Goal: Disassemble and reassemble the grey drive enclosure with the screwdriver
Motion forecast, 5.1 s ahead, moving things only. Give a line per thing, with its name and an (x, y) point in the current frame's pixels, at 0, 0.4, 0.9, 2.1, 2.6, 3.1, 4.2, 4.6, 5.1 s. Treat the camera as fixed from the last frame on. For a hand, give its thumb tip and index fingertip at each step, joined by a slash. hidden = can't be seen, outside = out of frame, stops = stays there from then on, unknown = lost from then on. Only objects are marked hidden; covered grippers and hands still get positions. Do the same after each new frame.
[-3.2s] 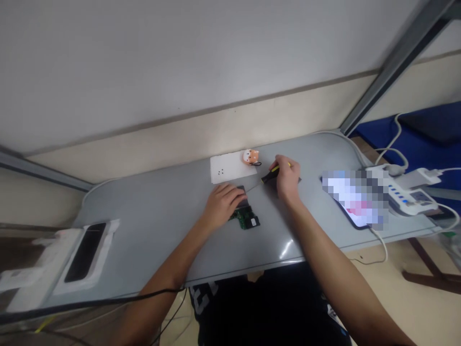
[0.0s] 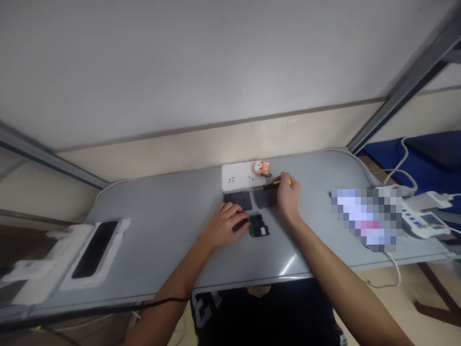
black and yellow screwdriver: (273, 185) (277, 183) (273, 186) (274, 189) (269, 189) (271, 190) (274, 190) (289, 182) (319, 207)
left hand: (247, 221)/(249, 219) (224, 199)/(225, 199) (225, 201)/(227, 192) stops
right hand: (283, 175)/(274, 182) (287, 172)/(278, 179) (279, 175)/(273, 188) (278, 169)/(273, 185) (276, 171)/(270, 187) (278, 170)/(273, 187) (278, 170)/(274, 187) (297, 161)/(291, 178) (354, 169)/(347, 194)

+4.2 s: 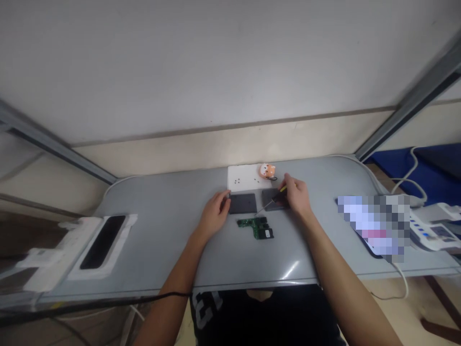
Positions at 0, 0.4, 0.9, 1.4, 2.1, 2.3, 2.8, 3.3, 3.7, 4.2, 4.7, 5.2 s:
black and yellow screwdriver: (279, 193) (295, 186) (326, 211) (285, 236) (265, 200) (265, 201) (265, 204) (303, 184) (286, 174) (280, 179) (278, 181) (284, 182)
green circuit board: (259, 227) (259, 227) (259, 227) (258, 227) (245, 199) (245, 200) (245, 204) (246, 203) (249, 202) stops
left hand: (229, 200)/(231, 192) (229, 199)/(233, 193) (227, 201)/(232, 191) (227, 202)/(232, 193) (227, 202)/(233, 194) (227, 202)/(233, 195) (228, 202)/(234, 197) (237, 203)/(238, 190) (251, 212)/(252, 191) stops
right hand: (284, 173)/(279, 189) (304, 165)/(297, 182) (363, 175)/(355, 199) (268, 243)/(262, 227) (254, 206)/(250, 199) (254, 209)/(249, 202) (254, 213)/(249, 204) (310, 169)/(304, 162) (300, 160)/(284, 173) (289, 164)/(278, 177) (288, 162)/(278, 178) (289, 163)/(281, 180)

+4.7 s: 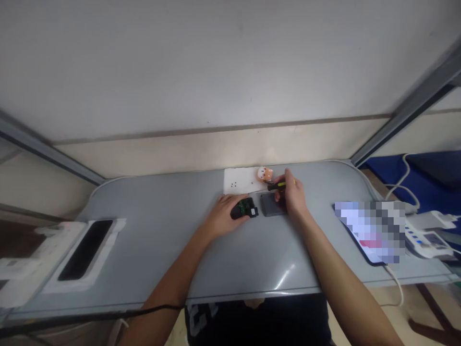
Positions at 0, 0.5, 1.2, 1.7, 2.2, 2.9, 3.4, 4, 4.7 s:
black and yellow screwdriver: (276, 186) (282, 187) (273, 193) (270, 191) (263, 187) (262, 190) (259, 190) (259, 188) (263, 187)
left hand: (247, 216)/(249, 197) (247, 219)/(249, 197) (245, 211)/(246, 210) (245, 208)/(246, 210) (251, 219)/(251, 198) (251, 218)/(252, 201) (250, 217)/(253, 202) (251, 218)/(252, 205) (251, 218)/(250, 210)
right hand: (287, 168)/(276, 183) (288, 168)/(279, 185) (278, 171)/(271, 190) (273, 174)/(272, 182) (260, 174)/(259, 178) (258, 180)/(258, 183) (254, 183)/(253, 183) (256, 180)/(257, 187) (263, 175)/(259, 178)

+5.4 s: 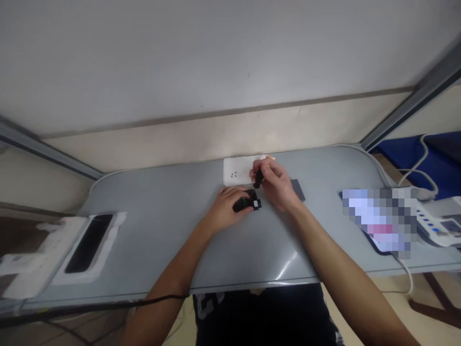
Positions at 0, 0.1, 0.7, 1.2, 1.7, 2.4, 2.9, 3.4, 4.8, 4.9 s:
black and yellow screwdriver: (259, 179) (264, 179) (266, 176) (266, 175) (271, 176) (262, 179) (265, 176) (268, 175) (273, 166) (276, 162)
right hand: (264, 163)/(261, 169) (263, 165)/(268, 170) (268, 161)/(264, 172) (265, 162)/(265, 166) (273, 158)/(271, 166) (272, 160)/(254, 169) (275, 156)/(259, 166) (267, 160)/(266, 171) (285, 151)/(275, 158) (289, 149)/(279, 155)

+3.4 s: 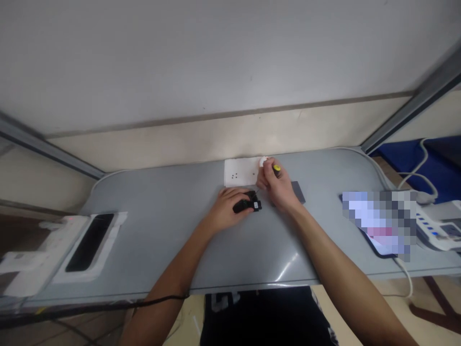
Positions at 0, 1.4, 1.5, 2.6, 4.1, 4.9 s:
black and yellow screwdriver: (269, 176) (274, 168) (277, 164) (275, 164) (260, 172) (253, 179)
left hand: (251, 209)/(251, 202) (251, 208)/(251, 202) (250, 206)/(251, 200) (232, 188)/(233, 190) (233, 190)/(235, 191) (227, 191)/(235, 193)
right hand: (268, 162)/(267, 172) (286, 153)/(276, 159) (290, 151)/(280, 156) (288, 154)/(279, 160) (276, 158)/(264, 166) (260, 169)/(254, 173)

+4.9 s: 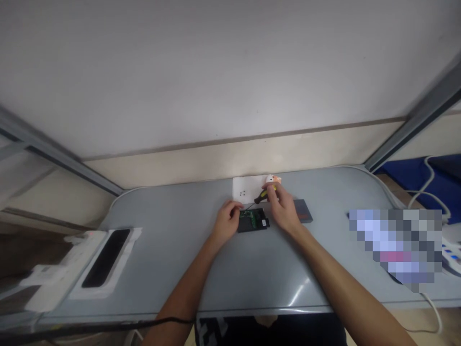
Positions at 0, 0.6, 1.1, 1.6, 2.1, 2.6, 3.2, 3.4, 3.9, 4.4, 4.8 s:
black and yellow screwdriver: (261, 196) (244, 193) (248, 197) (247, 195) (247, 196) (249, 196) (250, 197) (251, 194) (253, 195) (255, 196) (248, 195)
right hand: (269, 187)/(263, 190) (240, 187)/(240, 192) (246, 185)/(246, 195) (243, 186)/(245, 192) (251, 182)/(239, 189) (247, 185)/(243, 191) (243, 188)/(248, 192) (254, 181)/(246, 189) (252, 182)/(248, 191) (249, 183)/(255, 190) (255, 181)/(247, 188)

